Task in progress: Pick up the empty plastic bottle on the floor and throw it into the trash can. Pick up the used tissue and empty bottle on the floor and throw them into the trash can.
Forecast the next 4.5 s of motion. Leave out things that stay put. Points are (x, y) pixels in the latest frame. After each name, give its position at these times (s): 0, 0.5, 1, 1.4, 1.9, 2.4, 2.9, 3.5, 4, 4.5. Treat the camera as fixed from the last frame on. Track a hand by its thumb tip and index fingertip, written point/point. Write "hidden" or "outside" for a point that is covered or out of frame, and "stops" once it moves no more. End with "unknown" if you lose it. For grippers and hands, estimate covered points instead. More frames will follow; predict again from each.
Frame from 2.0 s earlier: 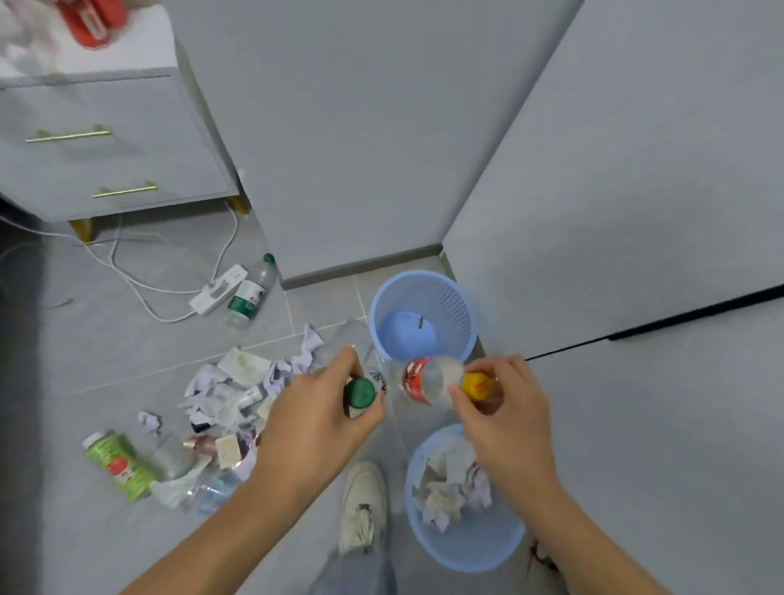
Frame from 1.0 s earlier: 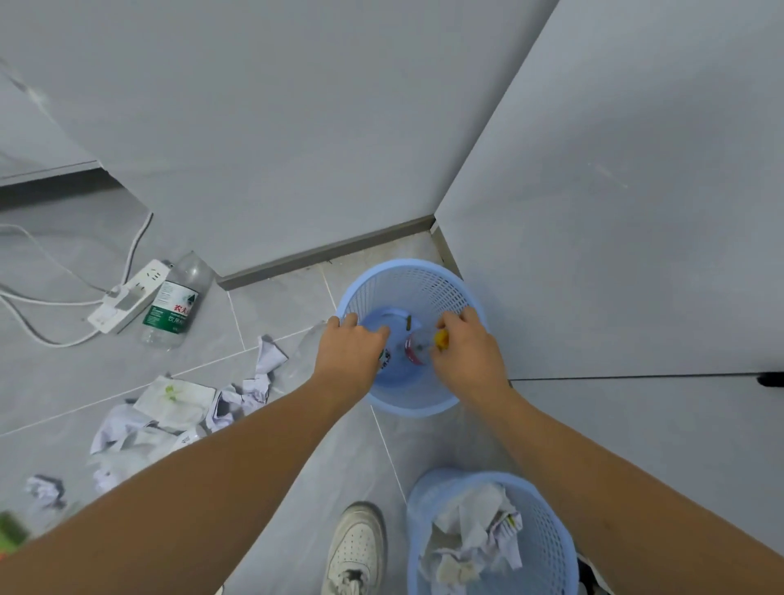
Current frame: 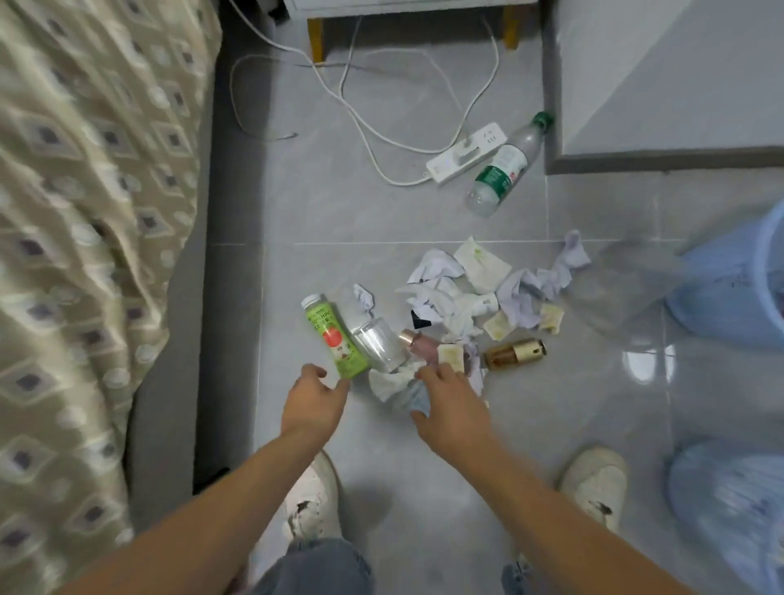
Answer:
green juice bottle with white cap: (334, 336) (340, 333) (415, 301) outside outside (766, 254) stops
clear bluish plastic bottle: (414, 396) (416, 412) (519, 384) outside outside outside stops
white used tissue: (391, 382) (391, 382) (391, 382) (391, 382) (391, 382) (391, 382) (391, 382) (422, 416) (547, 442) outside
crumpled paper wad with yellowish scrap: hidden (470, 390) (470, 390) (470, 390) (470, 390) (470, 390) (470, 390) (468, 401) (632, 468) outside
left hand: (346, 378)/(325, 375) (354, 310)/(322, 321) (444, 306)/(423, 264) outside outside (761, 233)/(761, 214) (421, 391)/(413, 370) (414, 410)/(418, 400) (530, 455)/(549, 450) outside
right hand: (415, 410)/(419, 379) (397, 429)/(408, 373) (512, 404)/(546, 338) outside outside outside (489, 404)/(494, 369) (478, 424)/(466, 396) (619, 476)/(631, 476) outside

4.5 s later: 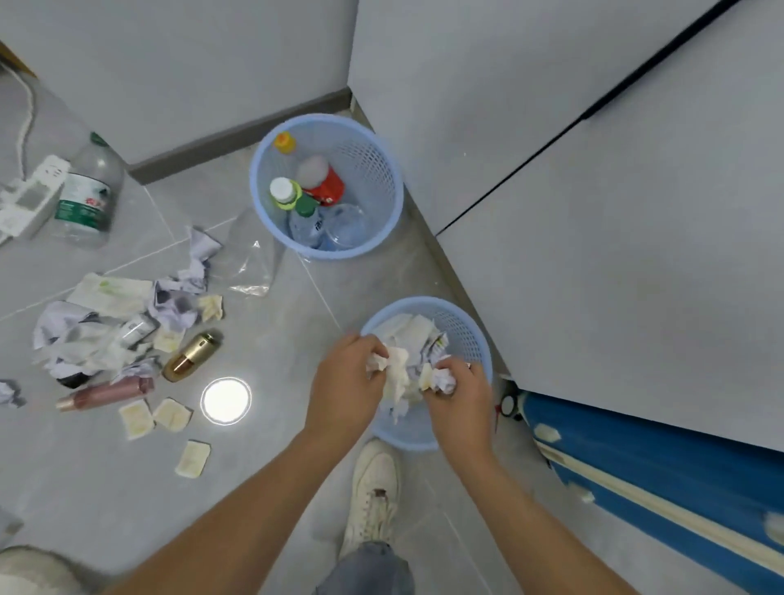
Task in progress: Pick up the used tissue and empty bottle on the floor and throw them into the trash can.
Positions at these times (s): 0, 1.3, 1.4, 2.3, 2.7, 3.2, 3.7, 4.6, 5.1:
yellow-stained square pad: (136, 418) (136, 418) (136, 418) (162, 448) (301, 427) (407, 371) hidden hidden hidden
pair of yellow-stained pads: (184, 439) (184, 439) (184, 439) (196, 452) (336, 439) (439, 380) hidden hidden hidden
pink cosmetic bottle: (107, 394) (107, 394) (107, 394) (107, 394) (107, 394) (107, 394) (107, 394) (120, 398) (33, 384)
amber and gold cosmetic bottle: (191, 356) (191, 356) (191, 356) (191, 356) (191, 356) (191, 356) (191, 356) (186, 371) (163, 384)
left hand: (378, 375)/(386, 363) (58, 519)/(51, 488) (75, 505)/(67, 469) (149, 450)/(144, 446) (290, 430)/(286, 429) (411, 368)/(406, 356) (184, 413)/(180, 403) (99, 417)/(93, 403) (23, 424)/(10, 395)
right hand: (431, 388)/(430, 375) (136, 506)/(135, 459) (154, 497)/(144, 447) (212, 447)/(206, 443) (339, 440)/(339, 439) (448, 384)/(455, 370) (268, 409)/(261, 393) (207, 376)/(186, 364) (146, 411)/(161, 377)

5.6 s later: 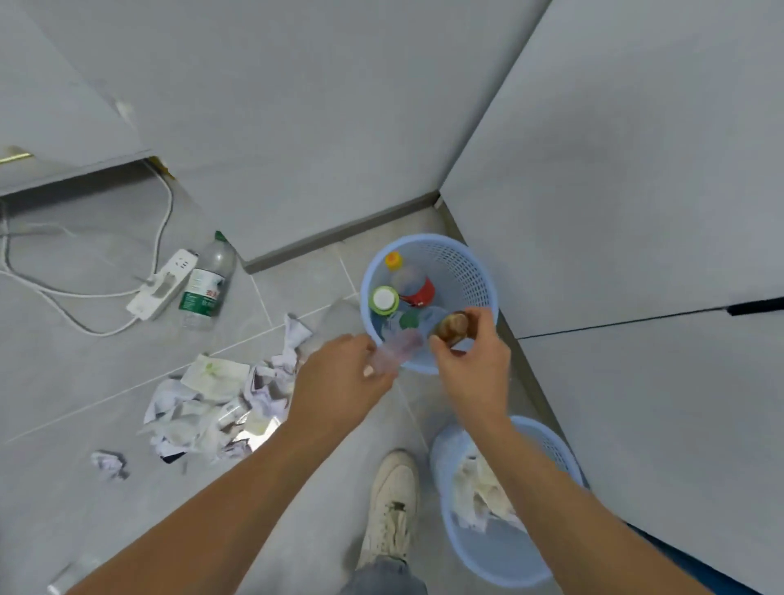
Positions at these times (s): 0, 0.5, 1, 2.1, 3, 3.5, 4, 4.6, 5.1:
clear plastic jar: (71, 579) (71, 579) (71, 579) outside (101, 489) (188, 452) (412, 315) (435, 297) (437, 285)
pink cosmetic bottle: (394, 352) (408, 349) (417, 347) stops
amber and gold cosmetic bottle: (453, 328) (449, 293) (434, 282) (434, 282) (434, 282) (434, 282) (434, 282) (434, 282) hidden
white bottle with black cap: (218, 423) (218, 423) (218, 423) (205, 428) (221, 414) (317, 418) (480, 317) (476, 301) (442, 271)
crumpled white tissue: (196, 429) (196, 429) (196, 429) (154, 432) (201, 399) (343, 417) (530, 314) (518, 298) (537, 488)
left hand: (392, 365)/(374, 366) (427, 347)/(411, 338) (376, 352)/(358, 350) (72, 583)/outside (103, 487)/(65, 485) (170, 419)/(164, 413) (435, 312)/(417, 295) (459, 313)/(435, 281) (386, 456)/(392, 450)
right hand: (433, 341)/(455, 323) (450, 296)/(455, 290) (426, 312)/(427, 299) (174, 457)/(145, 422) (180, 416)/(203, 404) (304, 423)/(329, 418) (498, 306)/(518, 319) (480, 304)/(506, 295) (553, 476)/(542, 478)

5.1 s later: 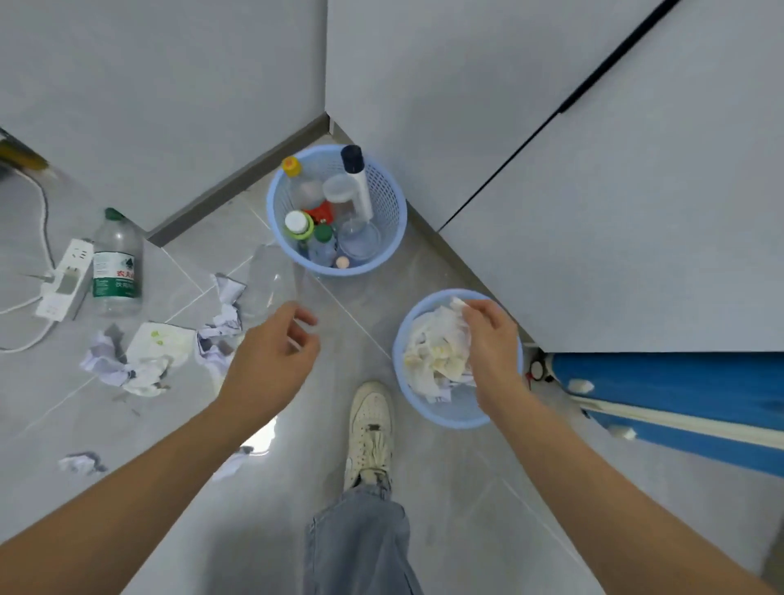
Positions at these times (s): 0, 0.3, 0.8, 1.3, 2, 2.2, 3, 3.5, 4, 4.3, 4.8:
crumpled white tissue: (451, 321) (443, 360) (402, 393) hidden hidden hidden hidden hidden hidden hidden hidden
small lavender paper scrap: (230, 465) (230, 465) (230, 465) (239, 460) (216, 435) (191, 427) (427, 360) hidden hidden hidden hidden
crumpled lavender paper with stained pad: (214, 355) (214, 355) (214, 355) (216, 351) (233, 356) (235, 366) (473, 363) stops
crumpled yellowish pad: (252, 343) (252, 343) (252, 343) (252, 343) (252, 343) (252, 343) (252, 343) (252, 343) (248, 365) (218, 342) (205, 351)
bunch of lavender paper and white tissue: (120, 366) (120, 366) (120, 366) (120, 366) (120, 366) (120, 366) (120, 366) (120, 366) (120, 366) (120, 366) (141, 353)
left hand: (313, 337)/(316, 329) (291, 437)/(293, 428) (148, 520)/(152, 512) (237, 459)/(219, 437) (213, 434)/(207, 430) (195, 426)/(185, 421) (437, 369)/(414, 336) (139, 451)/(126, 443) (110, 462)/(87, 453) (87, 434)/(82, 427) (168, 370)/(125, 341)
right hand: (465, 311)/(456, 315) (447, 363)/(448, 356) (291, 431)/(284, 421) (213, 396)/(188, 353) (225, 381)/(215, 375) (210, 379)/(212, 374) (471, 382)/(482, 353) (238, 386)/(229, 359) (251, 372)/(245, 369) (219, 344)/(210, 345) (208, 351)/(194, 344)

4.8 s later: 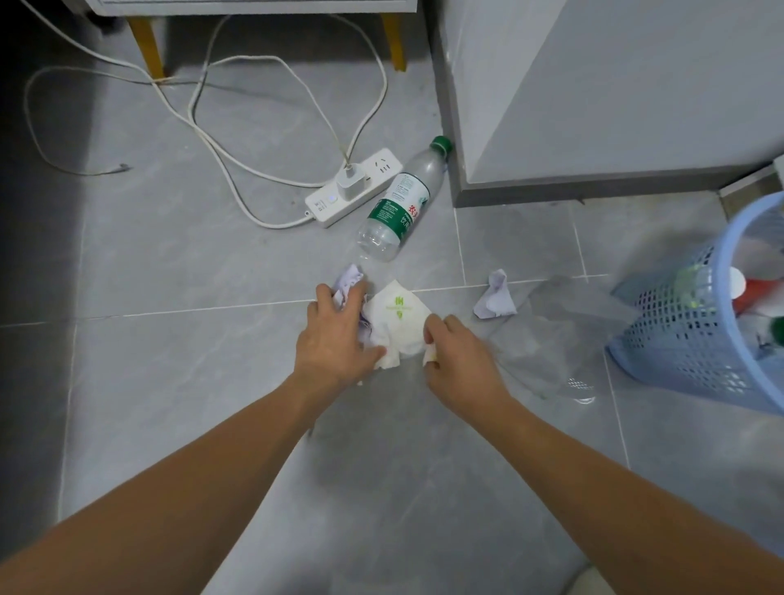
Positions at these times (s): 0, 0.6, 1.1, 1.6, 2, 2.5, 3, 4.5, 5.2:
bunch of lavender paper and white tissue: (355, 304) (343, 335) (410, 389) outside outside outside outside outside hidden
white tissue with green stain: (399, 318) (414, 323) (552, 389) outside outside stops
twisted lavender paper piece: (495, 297) (495, 297) (495, 297) (495, 297) (495, 297) (495, 297) (495, 297) (638, 390) outside
clear plastic bag: (561, 334) (561, 334) (561, 334) (561, 334) (561, 334) (561, 334) (562, 315) (637, 382) outside
green-and-white label water bottle: (404, 200) (404, 200) (404, 200) (404, 200) (404, 200) (404, 200) (411, 190) (588, 268) outside
left hand: (383, 350)/(366, 285) (341, 362)/(344, 327) (430, 434)/(445, 401) outside outside (754, 384)/(716, 351) (440, 209)/(418, 184) (623, 344)/(610, 274) outside
right hand: (441, 361)/(433, 341) (426, 352)/(429, 341) (561, 462)/(578, 460) outside outside outside (512, 305)/(557, 301) (625, 404)/(662, 403) outside

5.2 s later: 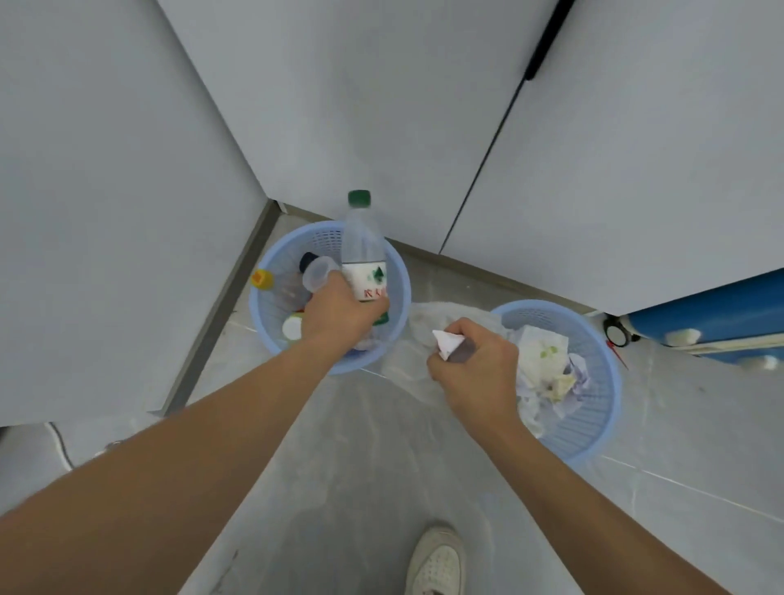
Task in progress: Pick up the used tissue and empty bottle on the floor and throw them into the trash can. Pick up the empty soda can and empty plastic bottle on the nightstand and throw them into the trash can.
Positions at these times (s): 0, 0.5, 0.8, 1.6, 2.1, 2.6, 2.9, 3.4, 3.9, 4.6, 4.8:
twisted lavender paper piece: (448, 343) (507, 366) (494, 368) hidden hidden hidden hidden hidden hidden hidden hidden
clear plastic bag: (429, 347) (494, 383) (488, 394) hidden hidden hidden hidden hidden hidden hidden hidden
green-and-white label water bottle: (364, 264) (360, 282) stops
left hand: (388, 298)/(360, 287) (377, 302)/(343, 286) (358, 348)/(335, 327) (66, 500)/(99, 334) unknown
right hand: (436, 362)/(440, 351) (512, 371)/(511, 367) (492, 376)/(509, 365) (320, 452)/(370, 348) unknown

